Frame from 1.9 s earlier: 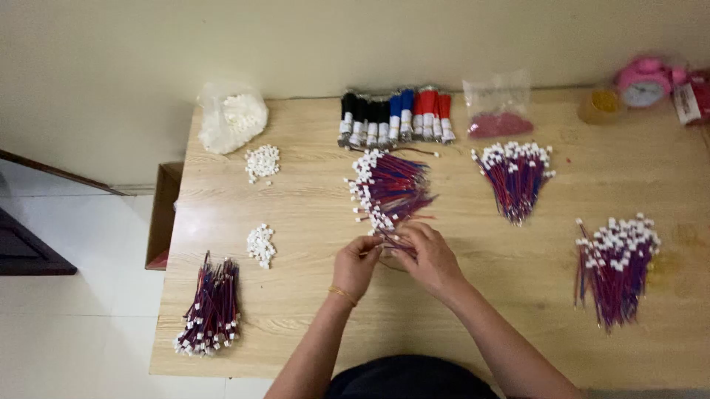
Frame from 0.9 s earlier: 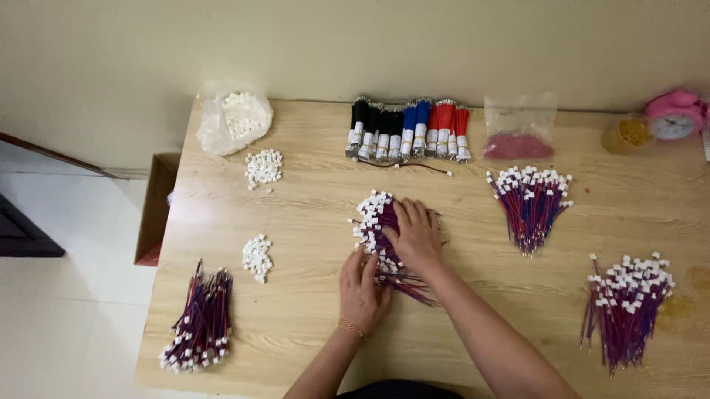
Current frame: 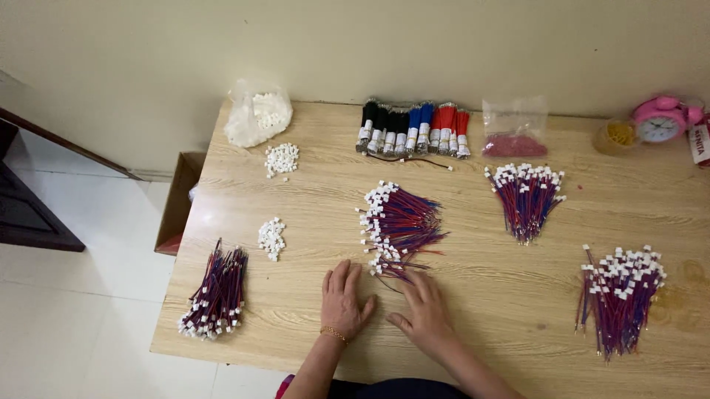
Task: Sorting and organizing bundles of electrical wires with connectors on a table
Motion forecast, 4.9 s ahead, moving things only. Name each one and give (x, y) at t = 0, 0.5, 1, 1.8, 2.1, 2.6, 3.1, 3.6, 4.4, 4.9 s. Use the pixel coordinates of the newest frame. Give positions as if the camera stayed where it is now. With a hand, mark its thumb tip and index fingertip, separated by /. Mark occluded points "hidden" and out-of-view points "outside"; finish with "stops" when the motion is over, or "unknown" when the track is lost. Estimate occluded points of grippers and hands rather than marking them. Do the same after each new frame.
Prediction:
loose pile of red and blue wires with white connectors: (397, 222) (390, 217) (380, 219) (383, 222) (393, 238) stops
bundle of black wires: (390, 130) (390, 130) (390, 130) (390, 130) (382, 129) (375, 159) (384, 215) (384, 220) (382, 222) (332, 215)
white paper wrapper: (389, 141) (389, 141) (389, 141) (389, 141) (380, 138) (387, 167) (397, 206) (393, 207) (391, 216) (335, 203)
left hand: (374, 298)/(358, 267) (372, 298)/(362, 267) (360, 148)/(357, 142) (368, 134)/(368, 134) (376, 147)/(374, 145) (408, 209)/(411, 180) (373, 219)/(381, 233) (380, 239)/(382, 227) (380, 237)/(375, 228) (340, 246)/(345, 234)
right hand: (387, 314)/(397, 278) (389, 272)/(389, 206) (370, 271)/(380, 213) (373, 246)/(381, 212) (385, 177)/(396, 159) (390, 192)/(396, 184) (409, 208)/(419, 183) (396, 220)/(398, 217) (396, 233)/(397, 225) (474, 235)/(477, 226)

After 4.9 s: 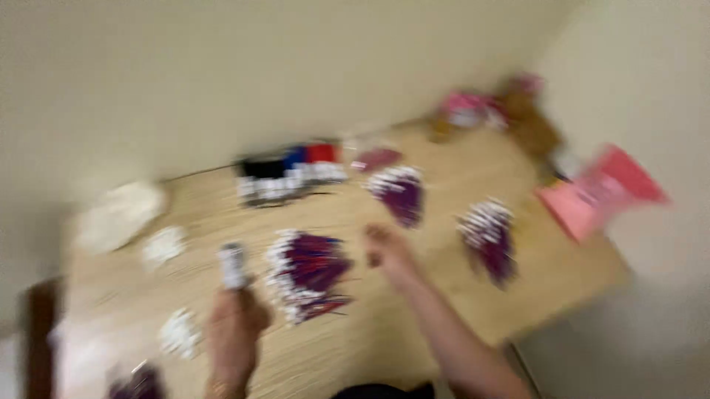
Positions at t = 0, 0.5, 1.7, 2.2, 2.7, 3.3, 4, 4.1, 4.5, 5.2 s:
loose pile of red and blue wires with white connectors: (305, 272) (305, 272) (305, 272) (305, 272) (305, 272) (305, 272) (306, 275) (306, 280) (305, 299) (303, 302)
bundle of black wires: (234, 279) (295, 306) (327, 291) (311, 291) (312, 302) (333, 355) (403, 256) (403, 257) (398, 258) (407, 271)
white paper wrapper: (233, 266) (297, 297) (340, 277) (467, 321) hidden hidden hidden hidden hidden hidden
left hand: (253, 304)/(254, 291) (290, 318)/(301, 316) (329, 298)/(331, 305) (314, 304)/(309, 315) (314, 315)/(312, 317) (350, 365)/(336, 346) (323, 259)/(309, 233) (322, 267)/(308, 241) (313, 284)/(299, 262) (277, 268)/(274, 252)
right hand: (366, 241)/(366, 233) (466, 250)/(467, 248) (341, 284)/(338, 277) (466, 328)/(473, 339) (476, 361)/(476, 351) (336, 373)/(331, 363) (410, 274)/(420, 257) (408, 274)/(421, 259) (400, 271)/(409, 257) (431, 244)/(434, 245)

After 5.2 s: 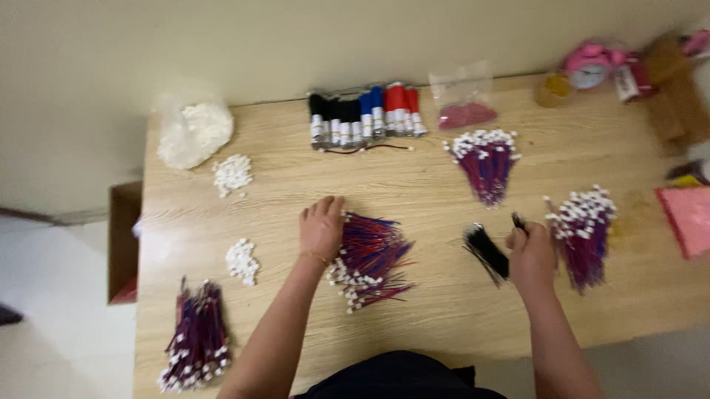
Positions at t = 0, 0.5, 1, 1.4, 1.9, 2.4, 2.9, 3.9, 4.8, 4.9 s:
loose pile of red and blue wires with white connectors: (364, 257) (369, 258) (356, 218) (349, 192) stops
small bunch of black wires: (519, 225) (538, 226) (556, 234) (492, 246) (435, 271) (417, 265) (405, 257) (398, 282) stops
red and blue wire pair with white connector: hidden hidden hidden hidden hidden hidden (315, 301) (325, 318) (301, 380) (297, 387)
single black wire: hidden hidden hidden hidden hidden hidden (392, 328) (391, 304) hidden hidden
left hand: (342, 217)/(342, 200) (359, 218)/(353, 199) (362, 259)/(378, 235) (337, 234)/(332, 218) (332, 230)/(329, 222) (324, 226)/(324, 223) (324, 254)/(325, 244) (327, 286)/(329, 278) (350, 277)/(354, 268) (352, 278)/(356, 268)
right hand: (519, 227)/(522, 228) (534, 230)/(528, 223) (562, 223)/(548, 228) (488, 242)/(481, 237) (431, 261)/(423, 261) (408, 257)/(402, 261) (396, 247)/(389, 251) (389, 286)/(391, 293) (382, 274)/(379, 281) (383, 273)/(378, 280)

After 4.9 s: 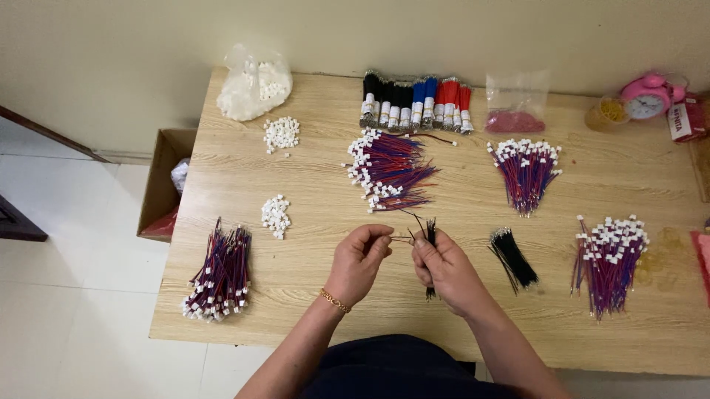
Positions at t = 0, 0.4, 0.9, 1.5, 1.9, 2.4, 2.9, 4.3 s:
small bunch of black wires: (429, 250) (429, 242) (432, 253) (432, 243) (447, 242) (450, 239) (441, 237) (436, 227)
red and blue wire pair with white connector: (397, 237) (408, 242) (387, 246) (387, 246) (387, 246) (387, 246) (380, 242) (491, 209)
left hand: (387, 238)/(391, 231) (389, 242)/(394, 235) (380, 252)/(378, 234) (413, 231)/(416, 232) (412, 233)/(414, 232) (359, 229)/(361, 220) (348, 253)/(347, 250) (399, 234)/(399, 223)
right hand: (419, 237)/(413, 243) (422, 237)/(410, 240) (428, 235)/(417, 240) (421, 241)/(416, 251) (424, 237)/(425, 240) (428, 239)/(430, 239) (424, 237)/(424, 238) (422, 233)/(427, 227)

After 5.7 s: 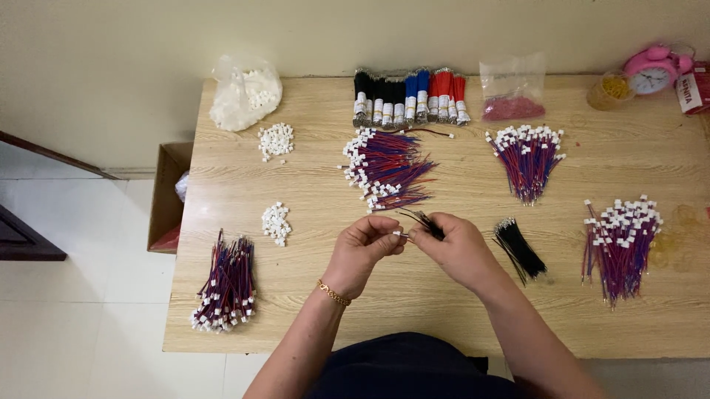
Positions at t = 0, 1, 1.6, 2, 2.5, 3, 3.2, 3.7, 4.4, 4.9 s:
small bunch of black wires: (430, 227) (413, 236) (412, 233) (413, 238) (424, 229) (427, 231) (427, 232) (431, 230) (424, 231) (452, 228)
red and blue wire pair with white connector: (401, 234) (388, 224) (384, 227) (383, 237) (396, 231) (391, 235) (387, 243) (392, 258) (386, 253) (378, 262)
left hand: (397, 238)/(395, 224) (390, 243)/(386, 230) (387, 242)/(385, 230) (385, 245)/(382, 233) (388, 241)/(386, 229) (393, 240)/(392, 225) (393, 241)/(392, 226) (398, 243)/(398, 232) (398, 238)/(399, 236) (381, 230)/(381, 232)
right hand: (412, 233)/(414, 234) (399, 238)/(400, 241) (396, 234)/(398, 239) (398, 239)/(400, 241) (407, 232)/(410, 237) (410, 237)/(415, 234) (411, 237)/(413, 236) (412, 233)/(413, 236) (406, 235)/(405, 240) (428, 233)/(427, 221)

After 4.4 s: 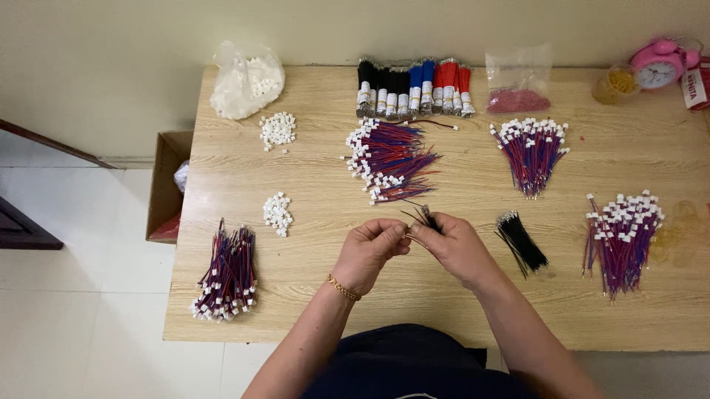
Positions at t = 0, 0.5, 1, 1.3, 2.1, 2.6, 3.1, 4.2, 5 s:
small bunch of black wires: (430, 222) (459, 219) (438, 237) (440, 230) (436, 227) (430, 224) (432, 226) (430, 229) (422, 231)
red and blue wire pair with white connector: (409, 236) (412, 246) (412, 250) (411, 244) (410, 239) (415, 235) (410, 233) (406, 227) (404, 229)
left hand: (402, 229)/(404, 228) (386, 221)/(385, 223) (392, 227)/(395, 226) (396, 227)/(397, 222) (396, 222)/(395, 218) (403, 224)/(404, 222) (394, 225)/(397, 216) (400, 230)/(399, 217) (400, 233)/(399, 224)
right hand: (411, 226)/(410, 231) (434, 224)/(433, 212) (414, 242)/(409, 237) (424, 234)/(422, 230) (424, 232)/(422, 228) (411, 230)/(412, 224) (414, 230)/(412, 226) (417, 233)/(422, 229) (410, 234)/(414, 235)

